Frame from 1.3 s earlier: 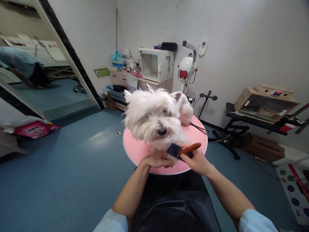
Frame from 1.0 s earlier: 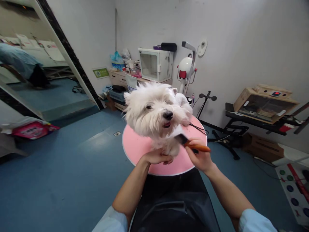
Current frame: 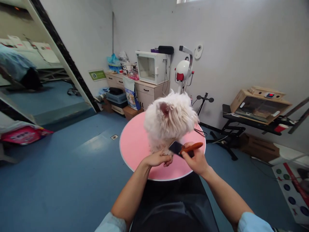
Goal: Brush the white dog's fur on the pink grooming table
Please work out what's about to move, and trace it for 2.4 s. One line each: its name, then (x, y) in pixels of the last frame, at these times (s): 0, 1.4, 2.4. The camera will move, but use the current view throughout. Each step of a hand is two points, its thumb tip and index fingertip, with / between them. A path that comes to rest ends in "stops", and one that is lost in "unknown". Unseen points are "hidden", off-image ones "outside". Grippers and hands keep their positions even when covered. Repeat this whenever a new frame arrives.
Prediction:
slicker brush with wooden handle: (185, 149) (183, 155) (191, 149)

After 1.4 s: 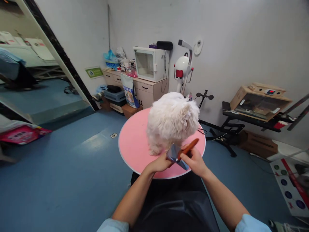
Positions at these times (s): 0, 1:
slicker brush with wooden handle: (182, 153) (191, 147)

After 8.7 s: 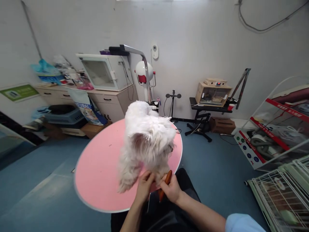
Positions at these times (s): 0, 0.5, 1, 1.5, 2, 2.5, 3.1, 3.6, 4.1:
slicker brush with wooden handle: (163, 187) (168, 196) (161, 200) (156, 209) (157, 230) (155, 174) (160, 179) (160, 163) (165, 155)
left hand: (156, 171)/(151, 174) (160, 182)/(159, 184) (155, 187)/(151, 184) (153, 191)/(160, 187) (145, 190)/(143, 192) (143, 192)/(139, 200) (142, 187)/(138, 196) (143, 181)/(142, 195) (147, 182)/(145, 195)
right hand: (159, 179)/(166, 186) (161, 196)/(166, 200) (156, 202)/(160, 205) (149, 203)/(155, 206) outside (153, 184)/(156, 179) (152, 182)/(154, 182) (155, 169)/(156, 167) (158, 165)/(160, 162)

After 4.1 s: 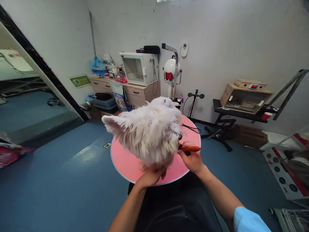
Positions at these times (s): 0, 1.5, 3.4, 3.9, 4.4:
slicker brush with wooden handle: (187, 148) (191, 152) (175, 166) (179, 189) (179, 186)
right hand: (179, 155)/(182, 153) (178, 156)/(180, 154) (169, 158)/(169, 158) (172, 175)/(171, 176) (173, 179)/(171, 174)

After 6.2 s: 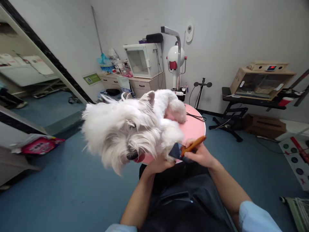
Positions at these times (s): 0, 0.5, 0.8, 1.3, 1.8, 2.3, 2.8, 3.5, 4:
slicker brush with wooden handle: (186, 148) (175, 153) (177, 152) (177, 149) (191, 144) (189, 142) (187, 145) (191, 137) (186, 153)
right hand: (187, 149)/(189, 144) (180, 146)/(181, 143) (180, 149)/(181, 146) (179, 151)/(180, 148) (183, 148)/(185, 146) (180, 146)/(182, 144) (178, 146)/(178, 146) (185, 143)/(186, 141) (182, 144)/(185, 150)

